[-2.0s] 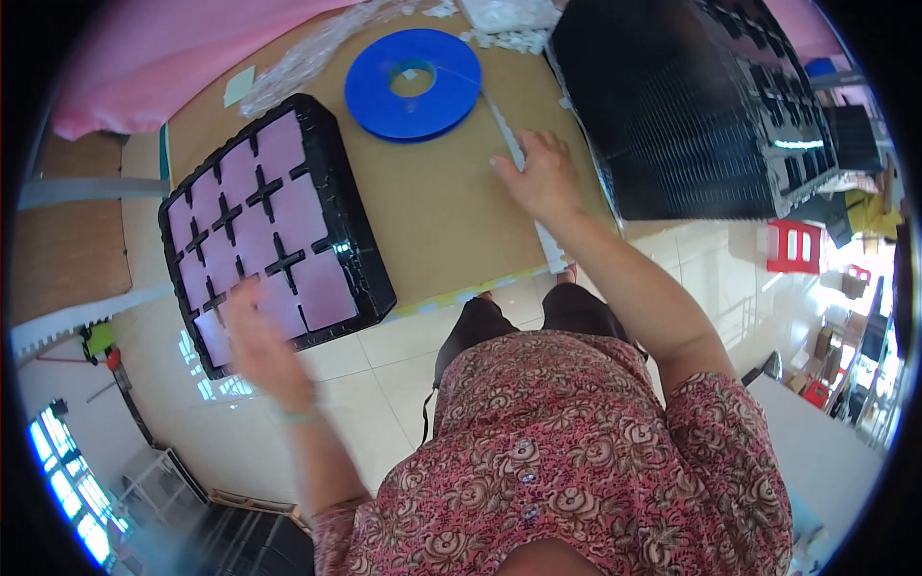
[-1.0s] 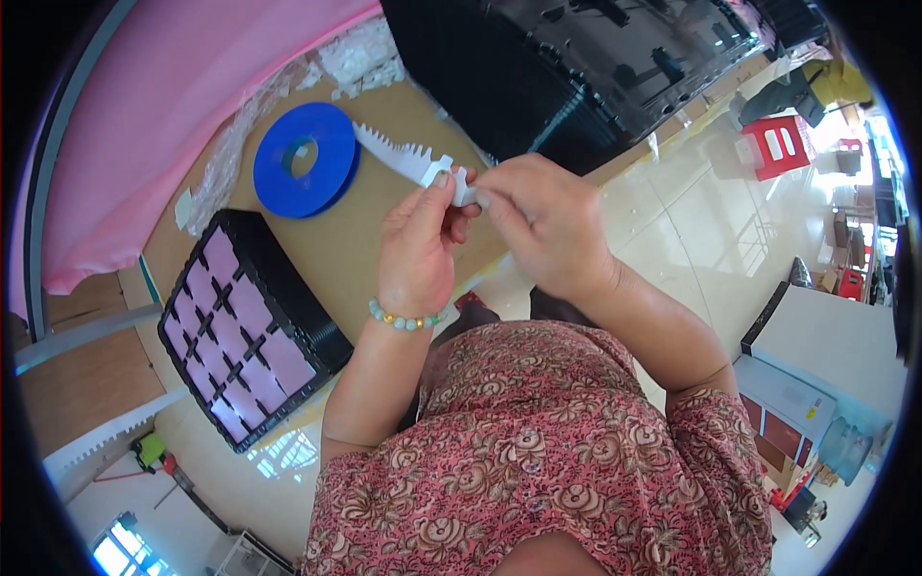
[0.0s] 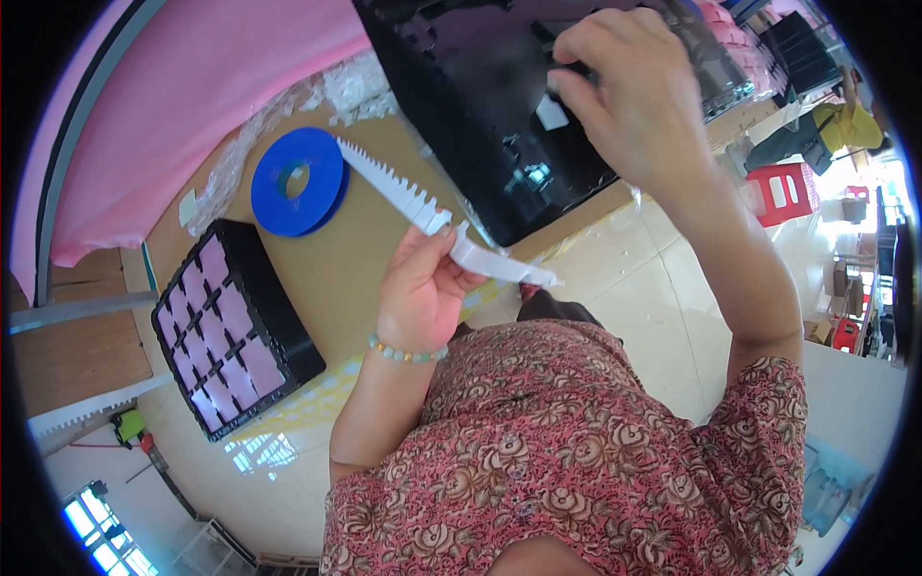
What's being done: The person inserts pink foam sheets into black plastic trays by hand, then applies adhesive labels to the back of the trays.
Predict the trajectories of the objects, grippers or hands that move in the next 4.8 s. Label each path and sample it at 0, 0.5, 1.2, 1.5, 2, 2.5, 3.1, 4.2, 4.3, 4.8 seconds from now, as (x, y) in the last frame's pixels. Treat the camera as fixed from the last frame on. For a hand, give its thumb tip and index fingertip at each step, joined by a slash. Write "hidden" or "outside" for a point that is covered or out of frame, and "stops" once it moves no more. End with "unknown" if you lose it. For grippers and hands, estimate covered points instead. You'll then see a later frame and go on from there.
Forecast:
white adhesive label strip: (426, 215) (411, 228) (382, 226) (375, 219) (381, 200) (406, 197) (431, 243) (419, 257) (420, 255) (446, 240)
left hand: (435, 233)/(445, 213) (421, 251)/(447, 237) (380, 246)/(404, 244) (385, 243)/(409, 244) (364, 215)/(387, 208) (430, 224)/(434, 199) (479, 303)/(461, 255) (426, 283)/(439, 276) (430, 284)/(440, 278) (470, 273)/(476, 265)
right hand: (563, 89)/(567, 65) (455, 279)/(462, 268) (418, 275)/(408, 258) (419, 288)/(400, 280) outside outside (484, 296)/(488, 274) (731, 52)/(727, 46) (712, 54)/(709, 48) (671, 215)/(675, 203)

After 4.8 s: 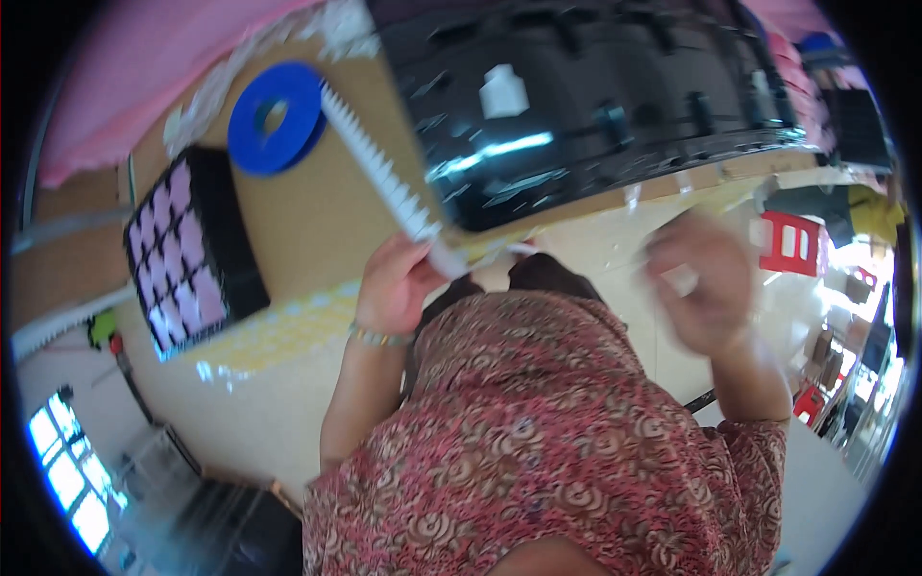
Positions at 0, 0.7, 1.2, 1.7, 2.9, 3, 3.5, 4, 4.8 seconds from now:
white adhesive label strip: (402, 204) (395, 199) (401, 201) (377, 219) hidden hidden hidden hidden hidden
left hand: (416, 245)/(426, 238) (420, 234)/(435, 241) (423, 231)/(438, 234) (357, 275)/(367, 275) (184, 306)/(176, 287) (171, 271)/(161, 248) outside unknown
right hand: (646, 251)/(655, 240) (450, 246)/(452, 235) (466, 281)/(468, 277) outside outside outside outside unknown

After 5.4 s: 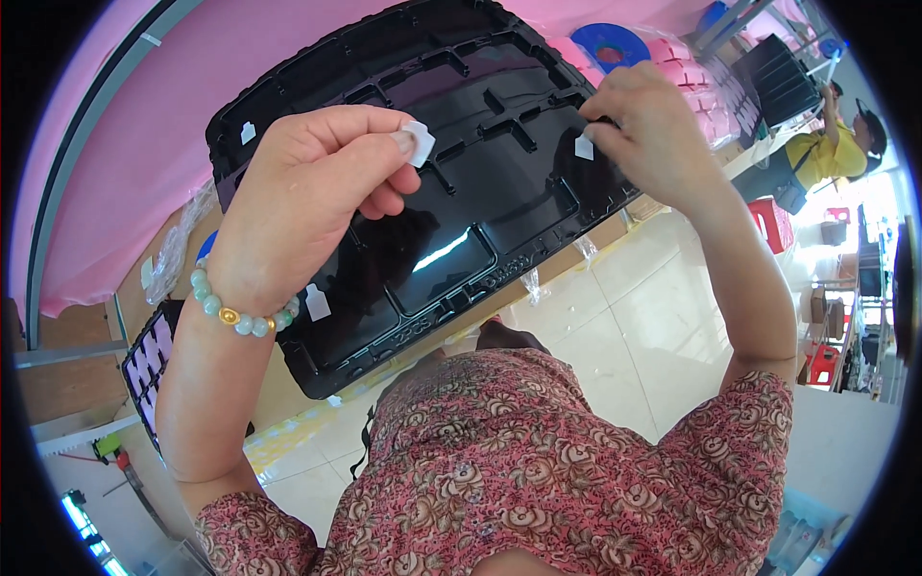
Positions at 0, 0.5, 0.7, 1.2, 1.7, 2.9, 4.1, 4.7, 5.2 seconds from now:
small white adhesive label: (583, 147) (480, 97) (299, 96) hidden hidden hidden hidden hidden hidden
small white adhesive label: (416, 143) (444, 104) (284, 155) (129, 257) (175, 275) (173, 245) (232, 137) hidden hidden
left hand: (395, 136)/(420, 146) (426, 92)/(448, 122) (309, 48)/(370, 91) (121, 262)/(135, 251) (164, 280)/(177, 274) (161, 249)/(180, 240) (224, 137)/(233, 146) (233, 174)/(234, 165) (139, 305)/(144, 300)
right hand: (607, 117)/(610, 116) (533, 73)/(534, 67) (307, 70)/(322, 53) (270, 92)/(268, 94) (286, 102)/(279, 107) (331, 272)/(315, 259) (226, 72)/(231, 48) (693, 41)/(691, 31) (600, 67)/(599, 71)

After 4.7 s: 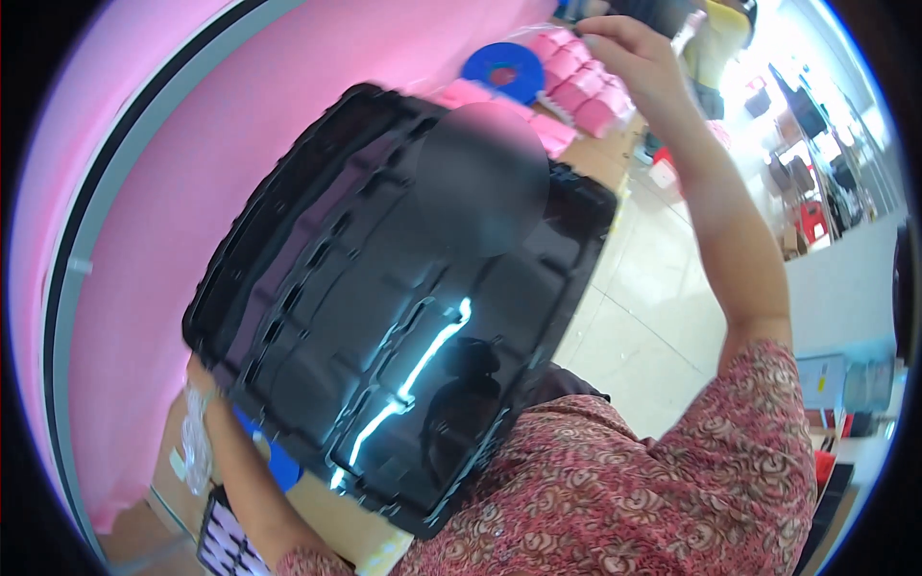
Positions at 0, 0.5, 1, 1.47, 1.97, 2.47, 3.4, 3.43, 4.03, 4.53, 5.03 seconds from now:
pink foam sheet: hidden (475, 144) (462, 157) (500, 78) (637, 33) (619, 165) (381, 274) (380, 276) (371, 279) stops
left hand: (214, 349)/(210, 339) (198, 513)/(199, 505) outside (142, 523)/(125, 490) (561, 15)/(559, 41) unknown
right hand: (582, 41)/(574, 29) (496, 94)/(496, 98) (453, 98)/(458, 97) (509, 26)/(511, 21) unknown

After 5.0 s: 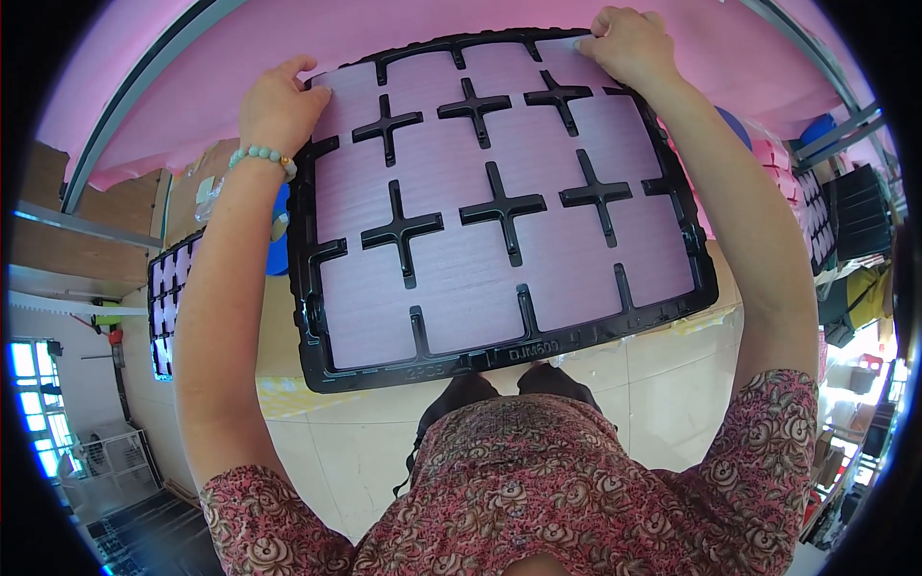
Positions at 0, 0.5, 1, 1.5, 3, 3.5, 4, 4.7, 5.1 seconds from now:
pink foam sheet: (487, 177) (486, 182) (484, 182) (483, 186) (493, 189) (479, 189) (470, 188) (486, 180) (493, 177)
left hand: (318, 91)/(311, 68) (363, 124)/(365, 105) (337, 144)/(337, 118) (312, 197)/(315, 176) (271, 213)/(280, 204) (360, 101)/(367, 93) (544, 30)/(542, 33) (565, 30)/(558, 33) (565, 12)/(568, 11)
right hand: (593, 54)/(603, 43) (619, 78)/(592, 66) (619, 106)/(627, 98) (624, 91)/(598, 88) (590, 49)/(588, 54) (591, 50)/(593, 53) (601, 24)/(595, 24) (633, 49)/(622, 45) (591, 52)/(587, 24)

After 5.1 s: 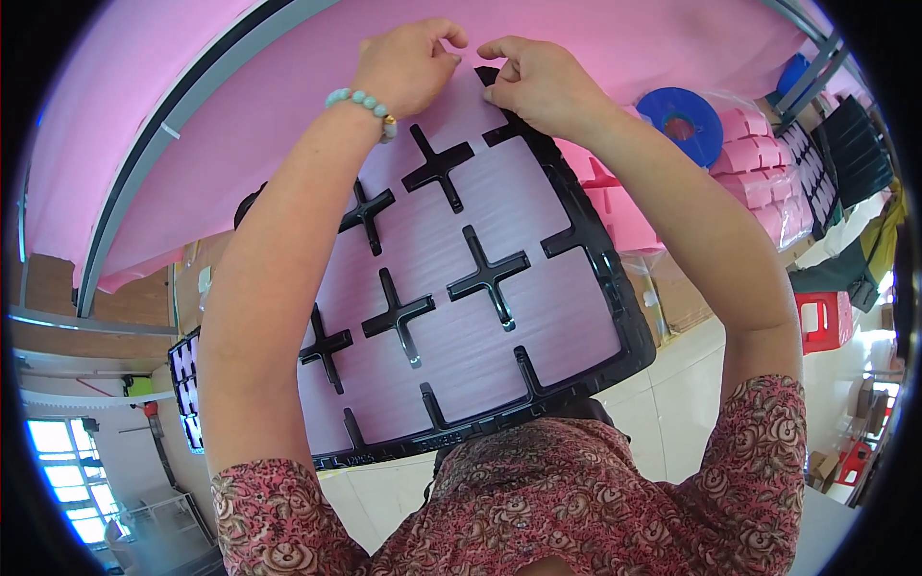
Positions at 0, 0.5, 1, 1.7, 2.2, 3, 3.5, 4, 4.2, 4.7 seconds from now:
white adhesive label strip: hidden hidden hidden hidden hidden (338, 378) (338, 378) (338, 378) (351, 386) (295, 398)
pink foam sheet: (425, 252) (428, 257) (426, 255) (426, 255) (412, 246) (184, 368) (214, 385) stops
black plastic tray: (428, 262) (428, 262) (428, 262) (428, 262) (417, 256) (187, 373) (216, 388) stops
left hand: (453, 55)/(460, 51) (469, 75)/(484, 66) (393, 70)/(406, 59) (302, 442)/(301, 410) (243, 323)/(274, 325) (134, 391)/(164, 387) (174, 395)/(191, 402) (179, 413)/(175, 404) (285, 444)/(289, 440) (292, 400)/(319, 397)
right hand: (488, 93)/(483, 57) (520, 92)/(510, 64) (529, 92)/(493, 76) (623, 290)/(577, 284) (595, 141)/(594, 166) (154, 373)/(187, 343) (216, 401)/(252, 371) (297, 367)/(314, 345) (353, 395)/(366, 386) (285, 395)/(298, 391)

